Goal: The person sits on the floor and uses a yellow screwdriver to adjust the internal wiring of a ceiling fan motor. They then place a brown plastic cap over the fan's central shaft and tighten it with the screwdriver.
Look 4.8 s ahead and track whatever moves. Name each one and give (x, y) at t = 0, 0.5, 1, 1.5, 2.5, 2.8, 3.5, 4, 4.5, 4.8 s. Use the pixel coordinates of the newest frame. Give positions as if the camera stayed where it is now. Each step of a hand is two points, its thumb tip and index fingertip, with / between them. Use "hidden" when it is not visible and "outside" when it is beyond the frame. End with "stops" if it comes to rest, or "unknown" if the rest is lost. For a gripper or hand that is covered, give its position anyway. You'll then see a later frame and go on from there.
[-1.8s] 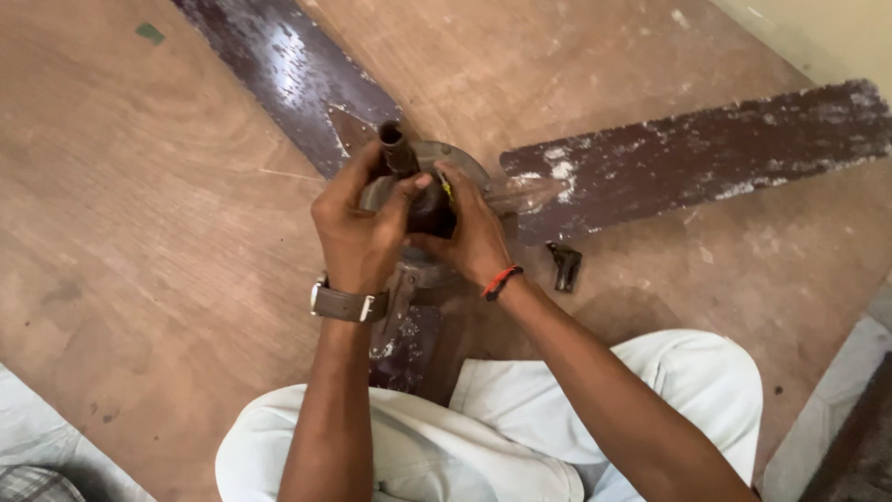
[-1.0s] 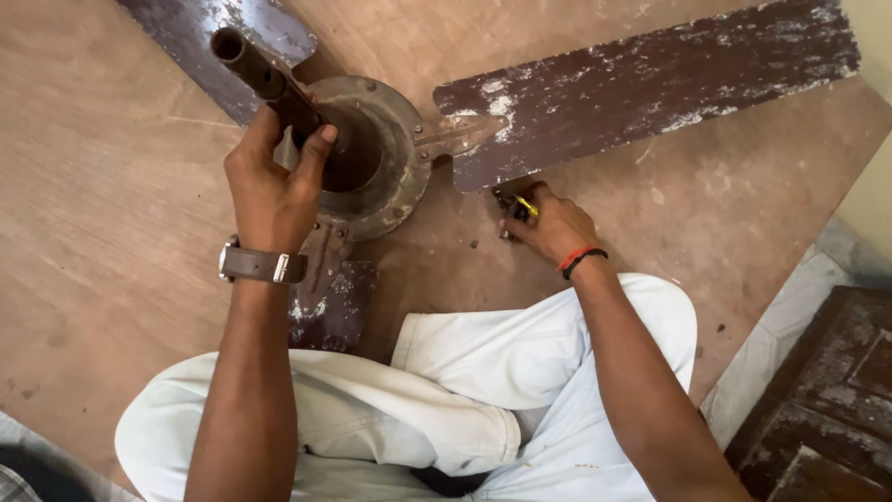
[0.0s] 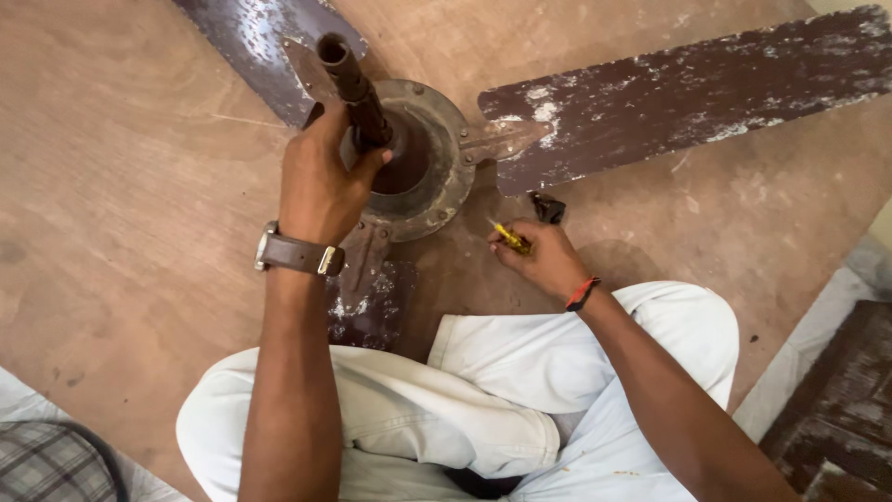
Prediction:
yellow screwdriver: (510, 237) (441, 134) (430, 141) (422, 150) (432, 135) (475, 179) (462, 157) (459, 145) (446, 152) (456, 145)
brown plastic cap: (394, 153) (387, 159) (374, 162) (373, 164) (380, 164) (391, 152) (401, 145) (407, 137) (392, 143) (383, 149)
small metal screw: hidden (404, 140) (392, 148) (388, 151) hidden hidden hidden hidden hidden hidden
left hand: (385, 154)/(364, 115) (384, 153)/(360, 120) (377, 153)/(353, 115) (376, 152)/(350, 115) (378, 152)/(354, 115) (389, 150)/(363, 112) (386, 145)/(369, 95) (398, 153)/(371, 104) (405, 159)/(360, 94) (414, 169)/(352, 115)
right hand: (493, 248)/(492, 238) (410, 144)/(411, 126) (401, 150)/(407, 132) (398, 152)/(408, 138) (407, 127)/(412, 158) (478, 195)/(465, 163) (477, 171)/(470, 145) (475, 156)/(467, 136) (463, 162)/(456, 143) (472, 149)/(464, 134)

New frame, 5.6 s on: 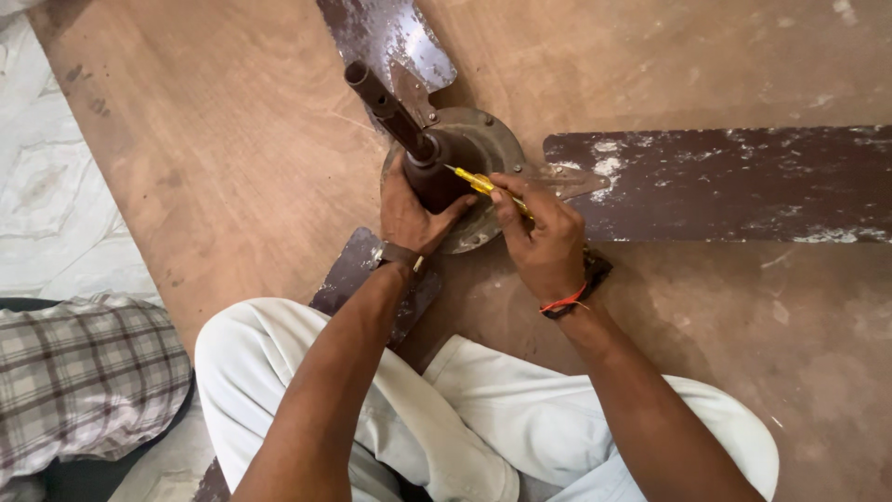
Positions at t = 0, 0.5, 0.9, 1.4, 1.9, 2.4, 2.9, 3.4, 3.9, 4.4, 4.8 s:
right hand: (496, 195)/(498, 178) (495, 193)/(497, 176) (487, 203)/(499, 188) (491, 211)/(507, 191) (475, 225)/(499, 194) (486, 208)/(502, 178) (489, 206)/(503, 193) (488, 211)/(501, 208) (492, 209)/(504, 190) (492, 209)/(499, 190) (493, 209)/(506, 195)

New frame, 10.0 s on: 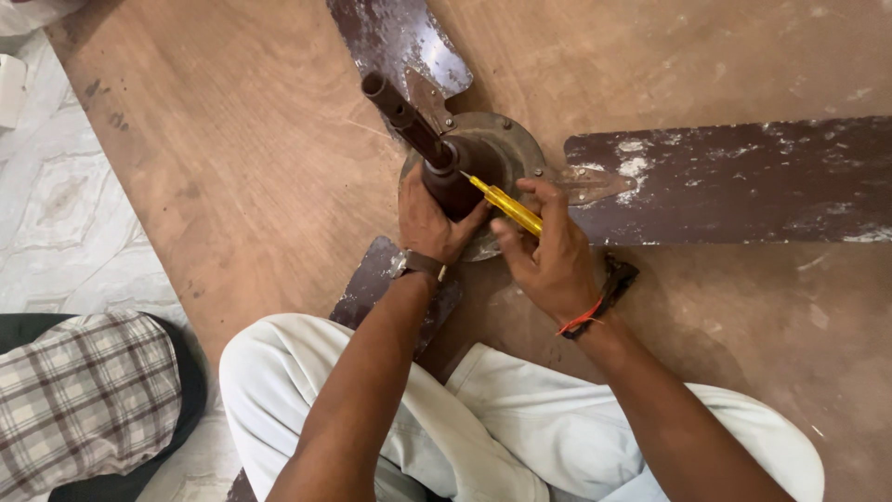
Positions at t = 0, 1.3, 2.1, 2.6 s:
yellow screwdriver: (506, 205) (504, 201) (695, 207) (698, 247)
brown plastic cap: (456, 174) (458, 175) (477, 169) (485, 171)
left hand: (487, 202)/(428, 155) (489, 203)/(433, 154) (509, 198)/(439, 151) (511, 195)/(437, 142)
right hand: (500, 228)/(527, 191) (510, 204)/(519, 205) (627, 214)/(636, 217) (671, 258)/(707, 243)

